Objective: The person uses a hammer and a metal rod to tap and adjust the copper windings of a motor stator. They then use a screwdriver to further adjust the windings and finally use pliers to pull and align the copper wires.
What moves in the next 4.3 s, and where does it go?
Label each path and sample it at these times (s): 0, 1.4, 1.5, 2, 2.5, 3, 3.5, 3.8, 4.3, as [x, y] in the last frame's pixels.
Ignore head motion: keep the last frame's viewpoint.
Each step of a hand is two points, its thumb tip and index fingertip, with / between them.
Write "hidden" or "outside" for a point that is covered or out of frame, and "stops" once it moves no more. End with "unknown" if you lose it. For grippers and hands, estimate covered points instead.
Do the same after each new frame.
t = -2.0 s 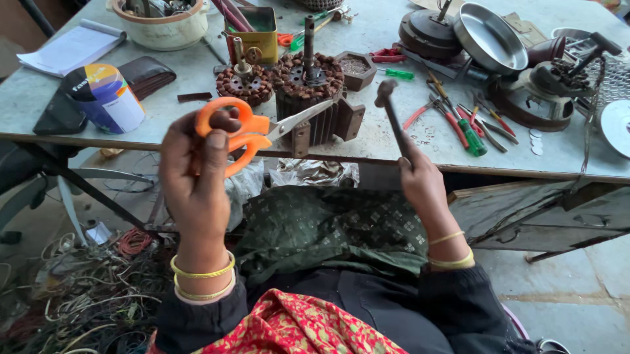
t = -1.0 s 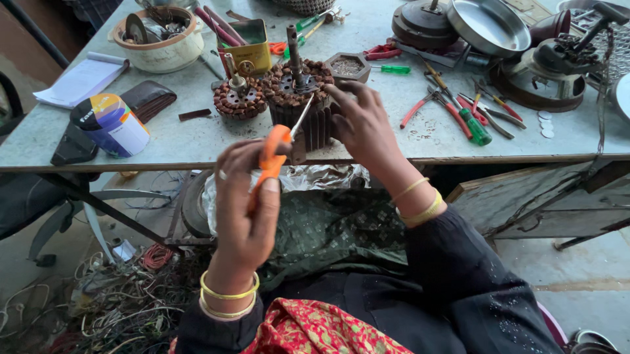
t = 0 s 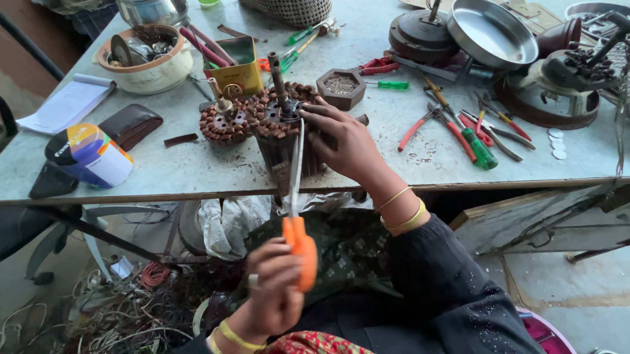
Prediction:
orange-handled scissors: [294, 216] [264, 203] [266, 202] [280, 204] [266, 197] [255, 199] [248, 203] [244, 205] [251, 201]
dark metal hammer: [362, 121] [362, 121] [362, 121] [362, 121] [362, 121] [362, 121] [377, 152] [397, 138] [345, 146]
large finned motor stator with copper windings: [288, 135] [292, 134] [292, 134] [293, 131] [293, 132] [297, 144] stops
left hand: [299, 283]/[302, 268] [245, 258]/[244, 233] [251, 261]/[246, 232] [277, 259]/[269, 231] [253, 241]/[253, 233] [224, 238]/[227, 235] [200, 235]/[221, 241] [194, 242]/[215, 244] [197, 240]/[219, 246]
right hand: [313, 140]/[300, 112] [307, 134]/[301, 115] [306, 132]/[302, 115] [307, 129]/[301, 116] [306, 126]/[300, 113] [329, 144]/[335, 107] [388, 172]/[390, 154] [402, 176]/[411, 152] [365, 198]/[362, 148]

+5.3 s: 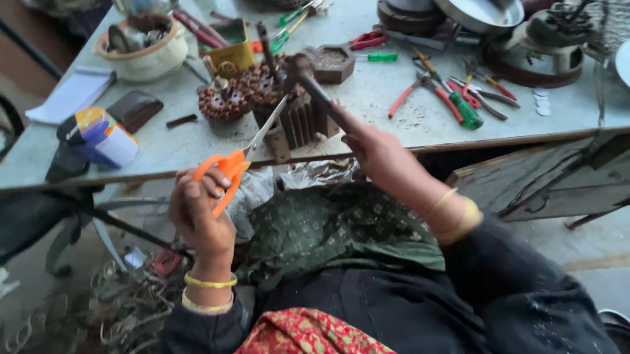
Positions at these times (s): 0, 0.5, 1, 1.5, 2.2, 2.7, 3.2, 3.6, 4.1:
orange-handled scissors: [242, 155] [240, 163] [234, 166] [223, 163] [268, 182] [233, 165] [236, 166] [245, 171] [242, 165]
dark metal hammer: [327, 102] [321, 112] [318, 109] [328, 104] [328, 105] [328, 103] [328, 101] [370, 65] [378, 67]
left hand: [192, 187]/[208, 200] [185, 187]/[202, 200] [160, 179]/[184, 192] [140, 174]/[169, 189] [291, 226]/[274, 225] [155, 181]/[182, 197] [174, 184]/[195, 196] [234, 194]/[236, 201] [220, 190]/[226, 204]
right hand: [343, 148]/[331, 99] [344, 150]/[332, 105] [337, 149]/[327, 106] [339, 142]/[336, 102] [340, 146]/[340, 107] [340, 143]/[339, 104] [340, 140]/[340, 103] [382, 127]/[392, 81] [384, 119]/[393, 67]

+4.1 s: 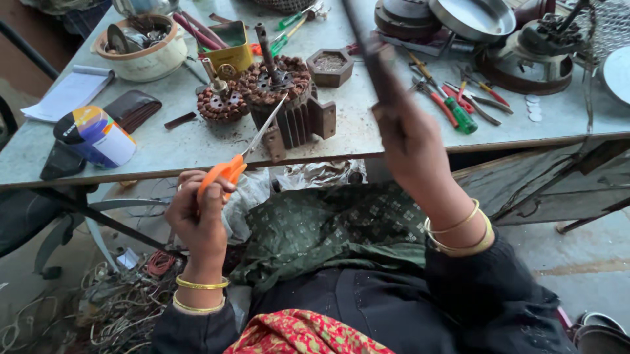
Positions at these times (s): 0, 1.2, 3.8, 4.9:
orange-handled scissors: [239, 159] hidden [252, 82] [216, 149]
dark metal hammer: [374, 64] [310, 107] [334, 103] [323, 105]
right hand: [379, 116]/[389, 64] [336, 154]/[324, 109] [340, 143]/[346, 104] [334, 140]/[337, 108]

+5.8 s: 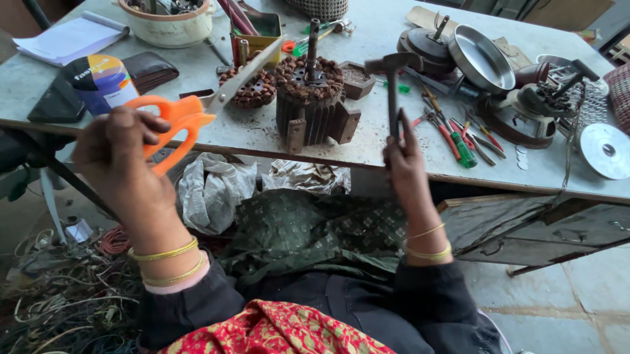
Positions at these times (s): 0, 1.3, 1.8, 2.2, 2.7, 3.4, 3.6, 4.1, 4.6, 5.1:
orange-handled scissors: [204, 110] [231, 117] [248, 127] [266, 128] [266, 129] [272, 130] [276, 130] [296, 134] [306, 139] [307, 146]
dark metal hammer: [394, 103] [383, 145] [372, 128] [374, 128] [377, 131] stops
left hand: [122, 113]/[144, 139] [191, 115]/[194, 128] [218, 121]/[218, 126] [241, 147]/[243, 133] [237, 148]/[238, 127] [246, 153]/[247, 132] [254, 155]/[255, 134] [283, 168]/[283, 151] [302, 169]/[301, 153] [295, 172]/[294, 161]
right hand: [385, 140]/[398, 112] [332, 114]/[329, 94] [371, 149]/[376, 134] [370, 151]/[376, 138] [371, 152]/[376, 140] [371, 153]/[375, 141] [371, 153]/[374, 141] [370, 153]/[374, 141] [369, 152]/[374, 139] [377, 152]/[383, 134]

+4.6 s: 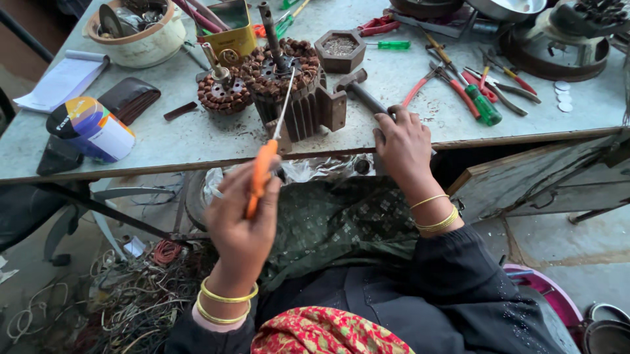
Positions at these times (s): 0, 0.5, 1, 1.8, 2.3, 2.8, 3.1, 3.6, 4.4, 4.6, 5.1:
orange-handled scissors: [273, 145] [283, 150] [258, 144] [250, 143] [254, 143] [253, 142] [252, 143] [256, 143] [256, 138] stops
dark metal hammer: [374, 105] [377, 108] [382, 111] [387, 28] [389, 34] [387, 80] [389, 39] [422, 38] [395, 35] [331, 85] [335, 83]
left hand: [277, 178]/[270, 162] [276, 180]/[272, 168] [235, 165]/[236, 152] [211, 167]/[224, 171] [214, 163]/[228, 174] [210, 162]/[228, 178] [210, 163]/[228, 177] [218, 165]/[229, 178] [220, 160]/[233, 173] [220, 156]/[234, 170] [218, 154]/[233, 164]
right hand: [375, 132]/[378, 116] [384, 130]/[388, 108] [394, 132]/[394, 112] [387, 99]/[411, 53] [372, 105]/[377, 48] [364, 115]/[361, 68] [381, 110]/[375, 79] [400, 81]/[412, 48] [393, 88]/[389, 39] [357, 119]/[341, 69] [371, 115]/[368, 82]

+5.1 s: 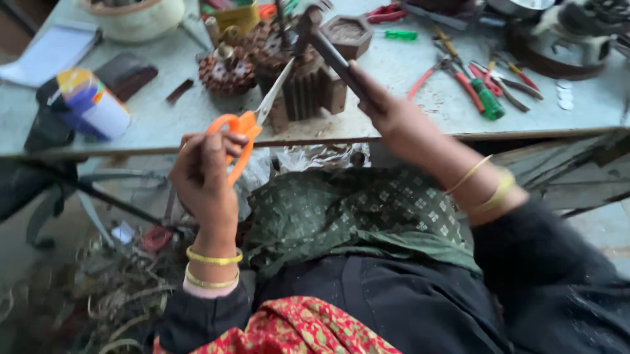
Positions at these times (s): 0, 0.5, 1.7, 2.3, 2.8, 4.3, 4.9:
orange-handled scissors: [254, 120] [251, 123] [249, 121] [256, 129] [257, 133] [251, 128] [210, 139]
dark metal hammer: [340, 65] [338, 50] [357, 77] [334, 70] [336, 67] [397, 101] [397, 101]
left hand: [214, 136]/[230, 147] [212, 136]/[227, 146] [224, 136]/[234, 152] [249, 145]/[213, 141] [239, 145]/[170, 122] [216, 137]/[202, 101] [136, 134]/[127, 108]
right hand: [375, 101]/[373, 66] [376, 90]/[367, 50] [361, 96]/[361, 42] [368, 115]/[362, 71] [370, 112]/[369, 64] [297, 88]/[300, 54] [293, 90]/[298, 61]

